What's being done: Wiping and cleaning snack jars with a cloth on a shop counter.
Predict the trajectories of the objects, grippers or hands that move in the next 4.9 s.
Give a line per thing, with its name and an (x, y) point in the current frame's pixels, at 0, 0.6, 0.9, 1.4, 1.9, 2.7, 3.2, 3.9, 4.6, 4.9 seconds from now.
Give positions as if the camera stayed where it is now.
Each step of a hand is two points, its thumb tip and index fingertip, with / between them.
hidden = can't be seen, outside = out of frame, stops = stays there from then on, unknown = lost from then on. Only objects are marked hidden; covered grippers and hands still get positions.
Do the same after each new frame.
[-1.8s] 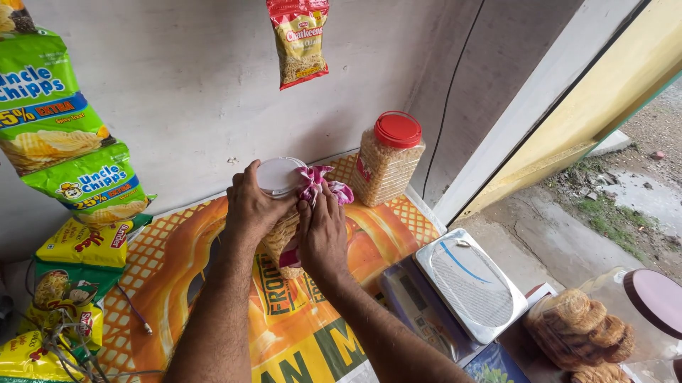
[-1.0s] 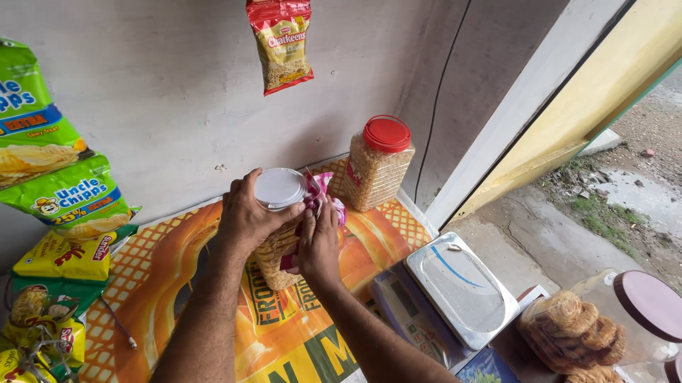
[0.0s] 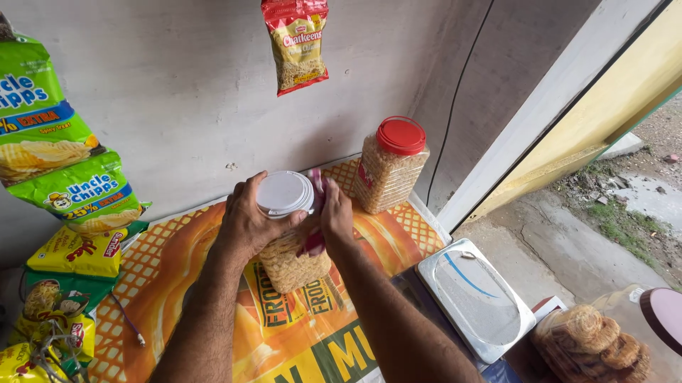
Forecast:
clear snack jar with white lid: (291, 232) (294, 232) (294, 232) (298, 229) (296, 222) (305, 221) (307, 222) (304, 227) (294, 246) (291, 250)
pink and white cloth: (317, 215) (331, 234) (309, 180) (330, 203) (325, 220) (327, 230) (331, 244) (331, 233) (320, 257) (324, 212)
left hand: (303, 219)/(262, 172) (314, 222)/(272, 172) (310, 220)/(269, 171) (322, 209)/(264, 174) (319, 211)/(257, 173) (319, 188)/(313, 162) (320, 188)/(313, 163) (323, 219)/(309, 171) (308, 224)/(293, 183) (307, 220)/(290, 185)
right hand: (334, 181)/(314, 186) (342, 217)/(329, 214) (321, 171)/(316, 185) (340, 198)/(333, 191) (323, 217)/(319, 221) (335, 211)/(328, 226) (337, 225)/(328, 233) (337, 220)/(329, 215) (327, 243)/(324, 238) (332, 218)/(330, 210)

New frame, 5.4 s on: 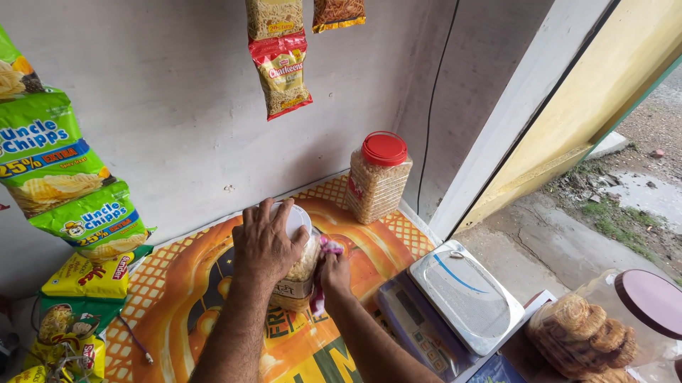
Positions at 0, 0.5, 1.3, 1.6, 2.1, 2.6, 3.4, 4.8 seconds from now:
clear snack jar with white lid: (293, 259) (298, 259) (290, 257) (291, 257) (288, 253) (283, 247) (284, 247) (289, 250)
pink and white cloth: (325, 260) (321, 229) (319, 223) (320, 219) (319, 213) (309, 187) (278, 188) (304, 197)
left hand: (305, 230)/(287, 201) (309, 230)/(291, 201) (297, 219)/(286, 200) (298, 219)/(286, 199) (300, 228)/(279, 196) (303, 251)/(267, 190) (303, 237)/(253, 177) (302, 249)/(283, 180)
right hand: (329, 257)/(320, 258) (327, 235)/(323, 231) (315, 236)/(317, 225) (310, 228)/(306, 220) (310, 223)/(310, 222) (285, 205)/(279, 193) (273, 215)/(269, 204) (313, 192)/(308, 191)

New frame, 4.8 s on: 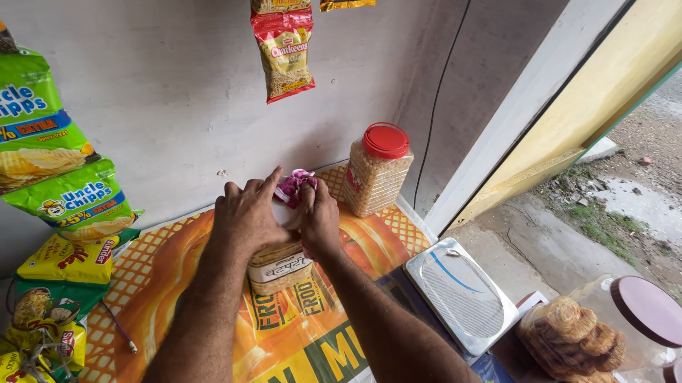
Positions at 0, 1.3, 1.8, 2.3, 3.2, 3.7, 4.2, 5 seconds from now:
clear snack jar with white lid: (279, 242) (270, 233) (267, 233) (274, 233) (272, 237) (270, 234) (268, 235) (260, 231)
pink and white cloth: (297, 187) (303, 211) (309, 185) (307, 222) (308, 190) (306, 220) (302, 204) (261, 166)
left hand: (293, 241)/(276, 168) (301, 198)/(289, 164) (282, 190)/(283, 177) (289, 188)/(284, 176) (288, 189)/(282, 179) (286, 187)/(282, 177) (266, 182)/(267, 166) (266, 157)/(231, 142)
right hand: (307, 182)/(302, 181) (307, 227)/(306, 219) (294, 195)/(293, 184) (304, 232)/(302, 220) (307, 210)/(309, 189) (313, 224)/(309, 211) (300, 213)/(308, 209) (242, 207)/(244, 180)

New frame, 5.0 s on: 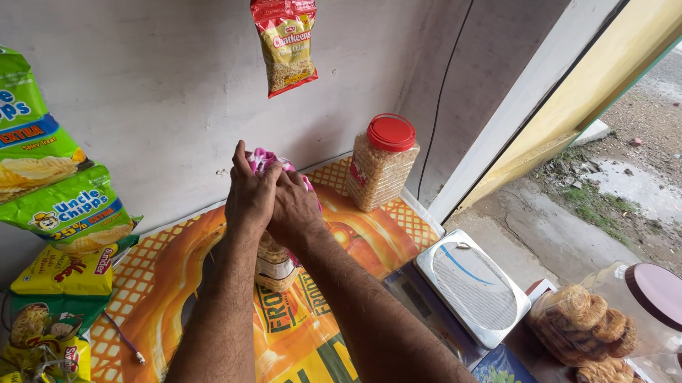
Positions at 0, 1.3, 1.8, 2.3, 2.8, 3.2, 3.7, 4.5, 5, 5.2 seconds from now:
clear snack jar with white lid: (274, 237) (283, 232) (282, 236) (283, 232) (284, 231) (295, 230) (292, 231) (294, 233) stops
pink and white cloth: (273, 168) (315, 174) (329, 185) (323, 199) (311, 189) (309, 174) (325, 183) (321, 187) (314, 178) (326, 259)
left hand: (278, 159)/(238, 143) (305, 195)/(285, 173) (308, 197)/(285, 173) (307, 196)/(286, 171) (308, 187)/(259, 174) (310, 197)/(250, 182) (306, 187)/(291, 177) (304, 184)/(292, 179) (305, 184)/(291, 183) (304, 183)/(291, 177)
right hand: (255, 214)/(255, 184) (318, 194)/(312, 195) (321, 202)/(313, 206) (300, 225)/(311, 206) (284, 228)/(303, 193) (311, 192)/(309, 180) (328, 199)/(320, 210) (324, 215)/(321, 201) (326, 202)/(316, 202) (332, 232)/(314, 263)

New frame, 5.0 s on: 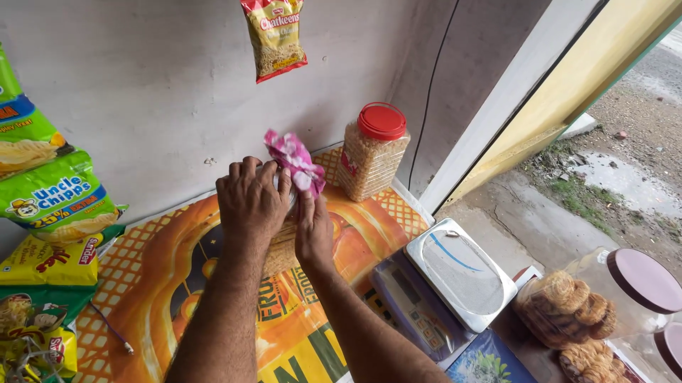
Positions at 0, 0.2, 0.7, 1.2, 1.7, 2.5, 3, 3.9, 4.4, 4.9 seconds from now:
clear snack jar with white lid: (276, 224) (280, 224) (272, 225) (271, 225) (269, 229) (264, 230) (264, 231) (268, 238) (264, 242) (259, 239)
pink and white cloth: (297, 166) (311, 249) (281, 150) (267, 160) (270, 167) (267, 166) (261, 170) (283, 177) (284, 185) (289, 179)
left hand: (288, 172)/(274, 171) (287, 171)/(273, 165) (269, 154)/(255, 151) (265, 162)/(237, 128) (255, 164)/(249, 163) (243, 171)/(248, 164) (239, 176)/(239, 169) (260, 178)/(262, 176) (263, 181)/(262, 178) (246, 181)/(265, 172)
right hand: (309, 190)/(300, 191) (317, 221)/(300, 253) (292, 170)/(282, 189) (269, 200)/(261, 179) (273, 201)/(277, 189) (272, 199)/(267, 176) (270, 197)/(267, 169) (277, 217)/(271, 196) (271, 229)/(271, 190) (269, 217)/(265, 191)

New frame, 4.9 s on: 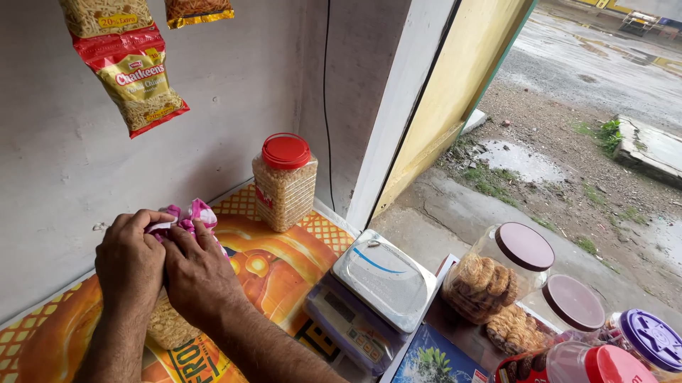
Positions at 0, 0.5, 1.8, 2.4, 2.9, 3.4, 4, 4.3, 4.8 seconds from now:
left hand: (142, 233)/(164, 219) (151, 227)/(163, 222) (154, 230)/(153, 223) stops
right hand: (170, 265)/(161, 239) (164, 274)/(162, 245) (179, 274)/(175, 239) (178, 271)/(175, 240) (177, 270)/(177, 240) stops

